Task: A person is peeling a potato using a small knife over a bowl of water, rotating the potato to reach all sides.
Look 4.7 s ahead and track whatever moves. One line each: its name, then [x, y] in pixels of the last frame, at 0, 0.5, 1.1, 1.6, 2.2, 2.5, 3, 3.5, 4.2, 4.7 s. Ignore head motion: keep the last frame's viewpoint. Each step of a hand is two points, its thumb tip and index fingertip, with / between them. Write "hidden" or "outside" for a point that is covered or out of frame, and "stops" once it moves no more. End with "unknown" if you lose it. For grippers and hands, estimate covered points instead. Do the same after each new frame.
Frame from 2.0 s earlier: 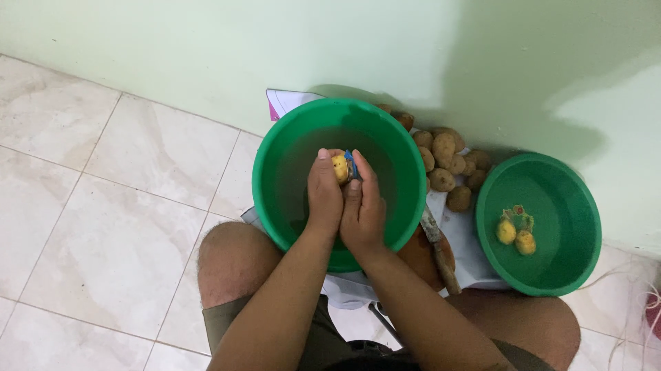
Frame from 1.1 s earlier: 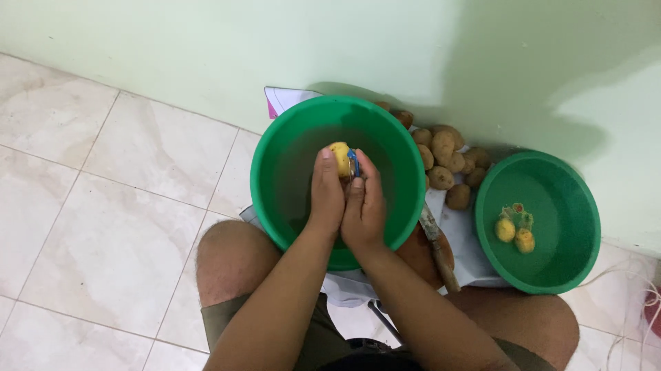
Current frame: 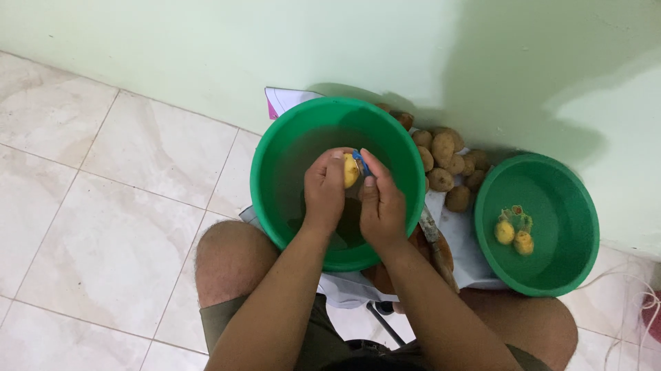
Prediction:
peeled yellow potato: [349, 170] [339, 164] [322, 175] [328, 184] [347, 179] [357, 180] [360, 176] [348, 182] [350, 184] [345, 177]
blue peeler: [362, 165] [360, 170] [344, 188] [361, 189] [382, 175] [389, 169] [374, 168] [367, 172] [360, 177] [355, 177]
left hand: [338, 153]/[355, 154] [323, 152]/[346, 149] [328, 186]/[314, 164] [330, 198]/[317, 180] [351, 193]/[347, 169] [372, 191]/[372, 167] [348, 162]/[370, 163] [340, 161]/[357, 167] [351, 161]/[361, 171] [331, 156]/[357, 167]
right hand: [376, 175]/[368, 144] [370, 188]/[362, 159] [357, 192]/[346, 183] [370, 193]/[366, 189] [390, 190]/[382, 178] [400, 183]/[395, 158] [381, 182]/[375, 155] [376, 188]/[367, 155] [370, 192]/[361, 162] [363, 195]/[358, 167]

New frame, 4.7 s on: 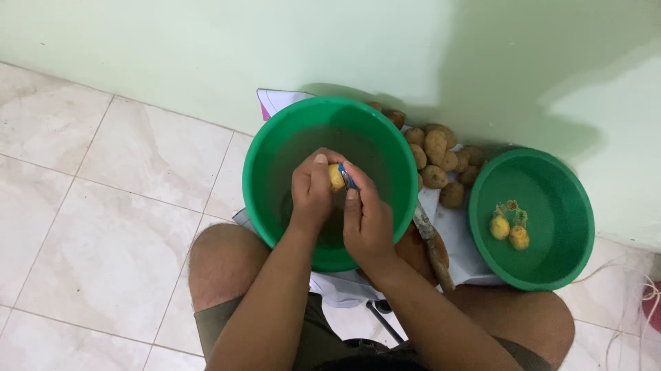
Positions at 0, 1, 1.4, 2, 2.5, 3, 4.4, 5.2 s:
blue peeler: [346, 177] [353, 165] [354, 166] [351, 168] [345, 171] [353, 164] [347, 174] [358, 173]
left hand: [321, 156]/[348, 166] [338, 158]/[356, 158] [337, 161]/[349, 162] [333, 163]/[345, 163] [324, 160]/[346, 159] [326, 162]/[347, 164] [325, 160]/[344, 163] [332, 162]/[352, 171]
right hand: [355, 194]/[348, 167] [357, 180]/[355, 148] [357, 184]/[354, 155] [358, 182]/[354, 154] [354, 185]/[347, 161] [363, 177]/[354, 149] [354, 188]/[346, 162] [367, 183]/[356, 157]

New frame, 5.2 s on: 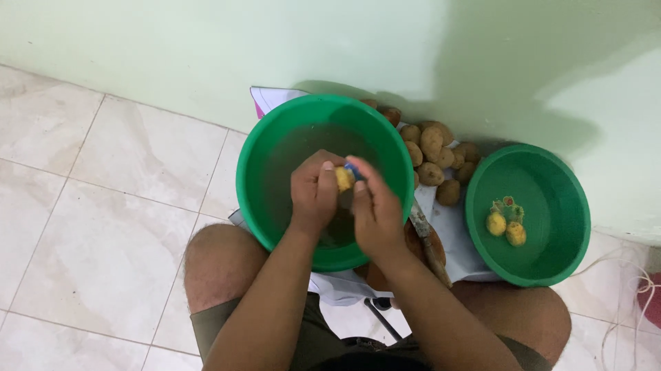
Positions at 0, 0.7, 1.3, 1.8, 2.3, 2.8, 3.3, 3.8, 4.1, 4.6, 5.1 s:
peeled yellow potato: [343, 179] [339, 179] [342, 183] [348, 178] [344, 163] [341, 170] [336, 167] [338, 170] [336, 170] [341, 170] [343, 170]
blue peeler: [353, 172] [353, 168] [358, 179] [342, 188] [365, 163] [357, 164] [343, 173] [354, 164] [352, 165] [355, 168] [357, 170]
left hand: [327, 161]/[347, 170] [316, 160]/[345, 167] [322, 160]/[351, 172] [323, 160]/[354, 170] [326, 148]/[352, 145] [327, 157]/[355, 150] [316, 156]/[347, 157] [319, 155]/[347, 157] [315, 158]/[344, 159] [322, 161]/[347, 161] [324, 161]/[350, 159]
right hand: [363, 182]/[351, 156] [362, 179]/[351, 151] [369, 196]/[357, 168] [351, 197]/[338, 170] [376, 180]/[373, 150] [361, 178]/[362, 145] [347, 187]/[343, 160] [359, 178]/[354, 150] [358, 180]/[349, 152] [361, 183]/[356, 155] [363, 184]/[359, 157]

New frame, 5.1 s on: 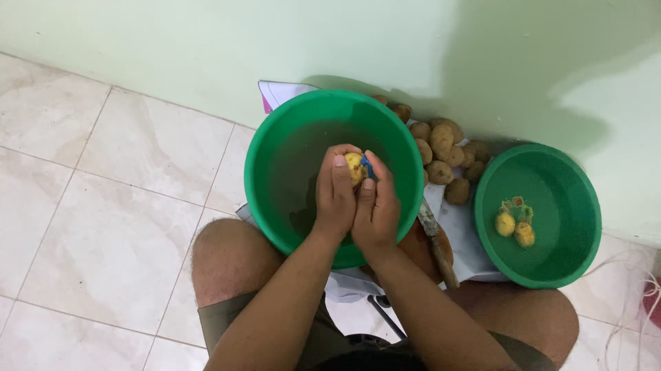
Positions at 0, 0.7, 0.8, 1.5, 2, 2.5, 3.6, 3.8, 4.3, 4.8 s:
left hand: [336, 159]/[361, 157] [339, 158]/[363, 156] [338, 157]/[362, 156] [345, 159]/[362, 153] [356, 161]/[359, 153] [334, 161]/[362, 155] [338, 151]/[352, 152] [336, 152]/[352, 154] [353, 161]/[354, 152] [332, 166]/[348, 153]

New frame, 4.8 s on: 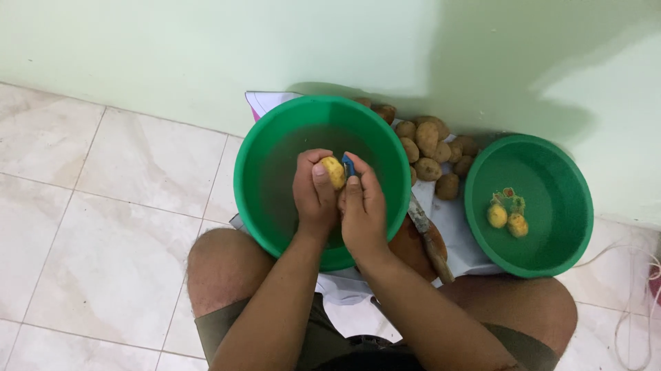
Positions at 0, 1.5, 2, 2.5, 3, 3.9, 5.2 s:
peeled yellow potato: [333, 172] [341, 170] [338, 175] [343, 183] [340, 177] [342, 180] [340, 174]
blue peeler: [349, 167] [351, 168] [353, 165] [353, 171] [337, 186] [344, 185] [354, 164]
left hand: [313, 169]/[329, 156] [342, 164]/[342, 162] [324, 155]/[344, 163] [335, 161]/[347, 175] [328, 154]/[348, 166] [332, 157]/[353, 170] [323, 156]/[342, 164]
right hand: [355, 179]/[347, 154] [359, 179]/[349, 158] [362, 176]/[355, 149] [363, 179]/[351, 155] [349, 192]/[334, 168] [355, 197]/[342, 173] [364, 174]/[353, 145]

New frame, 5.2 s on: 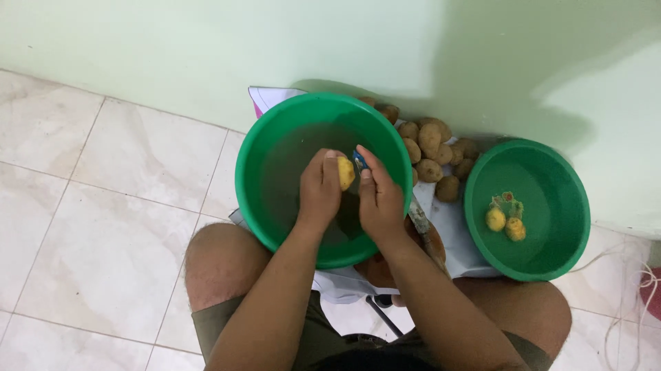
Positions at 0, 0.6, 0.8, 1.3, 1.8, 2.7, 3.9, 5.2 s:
peeled yellow potato: [345, 172] [324, 168] [322, 170] [342, 168] [354, 169] [507, 205] [509, 205] [371, 197]
blue peeler: [360, 162] [344, 184] [347, 189] [427, 177] [446, 234] [420, 245] [420, 245] hidden
left hand: [329, 153]/[347, 162] [333, 179]/[320, 155] [335, 181]/[315, 164] [363, 170]/[344, 155] [349, 157]/[359, 153] [355, 220]/[348, 206] [353, 222]/[346, 205] [379, 209]/[382, 174]
right hand: [369, 172]/[360, 144] [354, 192]/[341, 180] [358, 192]/[352, 188] [433, 187]/[432, 173] [451, 230]/[454, 220] [505, 208]/[512, 199] [518, 205]/[517, 207] [391, 198]/[388, 182]

